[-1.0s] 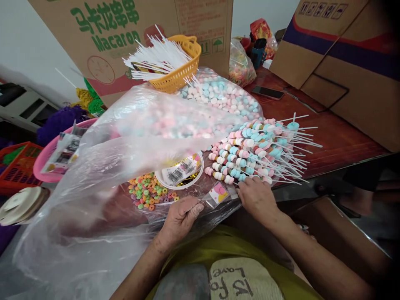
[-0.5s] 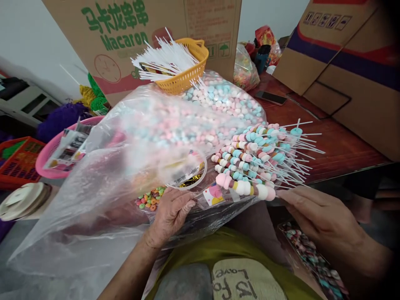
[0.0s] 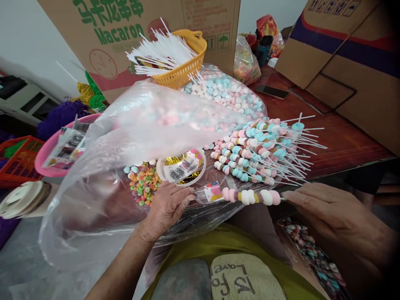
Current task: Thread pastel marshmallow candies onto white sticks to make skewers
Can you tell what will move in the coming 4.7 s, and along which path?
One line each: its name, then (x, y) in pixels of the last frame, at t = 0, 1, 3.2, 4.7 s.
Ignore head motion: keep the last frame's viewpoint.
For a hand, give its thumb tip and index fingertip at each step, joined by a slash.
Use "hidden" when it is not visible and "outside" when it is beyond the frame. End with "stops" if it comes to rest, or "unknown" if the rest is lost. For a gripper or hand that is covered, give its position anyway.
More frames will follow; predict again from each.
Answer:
pink and white marshmallow skewer: (251, 197) (254, 191) (277, 162) (240, 171)
clear printed candy wrapper: (209, 194) (216, 191) (222, 197) (222, 201)
left hand: (193, 198)/(195, 194) (197, 196)/(200, 191) (203, 200)/(210, 196) (213, 207)/(215, 208)
right hand: (296, 204)/(277, 199) (299, 208)/(286, 202) (299, 194)/(290, 194) (233, 190)/(231, 193)

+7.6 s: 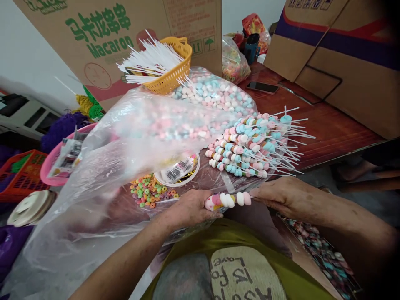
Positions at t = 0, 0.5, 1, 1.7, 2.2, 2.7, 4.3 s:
pink and white marshmallow skewer: (229, 200) (223, 199) (210, 192) (206, 185) (202, 196) (191, 212) (150, 209)
clear printed candy wrapper: (214, 203) (213, 204) (210, 196) (206, 185) (205, 194) (192, 210) (148, 213)
left hand: (222, 215)/(214, 209) (226, 225)/(217, 207) unknown

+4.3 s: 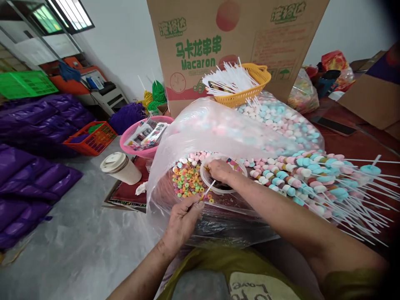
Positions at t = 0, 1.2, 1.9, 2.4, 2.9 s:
pink and white marshmallow skewer: (201, 200) hidden (236, 184) (240, 202) (239, 198)
clear printed candy wrapper: (199, 203) hidden (236, 186) (238, 204) (238, 200)

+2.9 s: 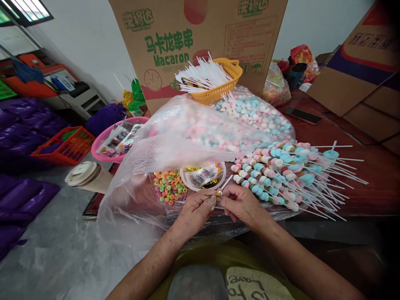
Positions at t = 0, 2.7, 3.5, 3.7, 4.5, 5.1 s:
clear printed candy wrapper: hidden hidden (209, 172) (218, 176) (239, 173) (242, 200)
left hand: (217, 197)/(222, 208) (210, 169)/(206, 166) (195, 171)/(200, 164) (216, 174)/(215, 177) (227, 180)/(231, 183) (234, 201)/(230, 207)

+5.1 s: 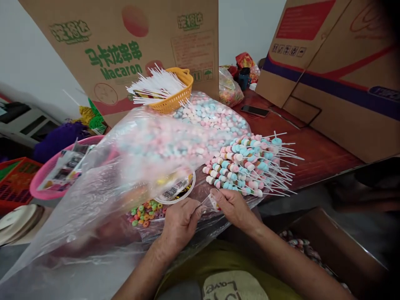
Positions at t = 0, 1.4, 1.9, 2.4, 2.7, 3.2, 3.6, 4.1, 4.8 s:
clear printed candy wrapper: (209, 203) (203, 205) (207, 209) (211, 214) (208, 233) (211, 212) (204, 216) (204, 213) (210, 212)
blue and white marshmallow skewer: hidden (228, 205) (226, 207) (224, 210) (225, 221) (221, 210) stops
left hand: (202, 206)/(201, 212) (192, 207)/(192, 203) (208, 226)/(202, 196) (228, 233)/(217, 222) (216, 271)/(213, 246) (221, 235)/(220, 194) (210, 237)/(207, 220) (214, 236)/(206, 220) (212, 217)/(207, 207)
right hand: (217, 189)/(227, 205) (265, 210)/(255, 207) unknown

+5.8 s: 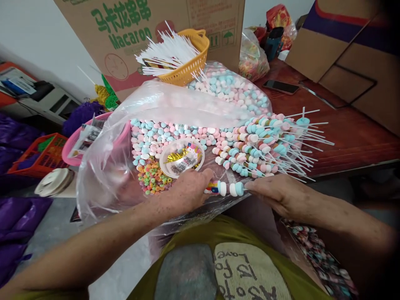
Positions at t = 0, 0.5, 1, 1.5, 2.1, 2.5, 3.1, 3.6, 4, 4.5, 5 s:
clear printed candy wrapper: (212, 187) (225, 189) (223, 181) (211, 197) (202, 190) (178, 224) (168, 201) (148, 210) (172, 193) (176, 192) (179, 190)
blue and white marshmallow skewer: (224, 188) (226, 189) (218, 195) (207, 202) (202, 190) (178, 224) (170, 198) (148, 210) (172, 193) (176, 192) (179, 190)
gold twist tie: hidden hidden hidden hidden hidden hidden hidden (179, 159) (180, 160) (184, 167) (191, 162)
left hand: (210, 193)/(207, 183) (234, 203)/(228, 193) (236, 203)/(238, 168) (220, 195)/(220, 203) (209, 193)/(215, 198) (201, 206)/(194, 218) (170, 202)/(175, 204) (154, 183)/(158, 190) (176, 172)/(180, 173) (178, 174)/(181, 171) (184, 168)/(189, 168)
right hand: (258, 193)/(251, 199) (244, 189)/(236, 192) (232, 189)/(232, 195) (230, 180)/(235, 187) (206, 183)/(207, 190) (202, 204)/(187, 199) (180, 175)/(185, 183) (175, 155)/(180, 158) (183, 169)/(182, 157) (184, 174)/(181, 161) (198, 167)/(200, 173)

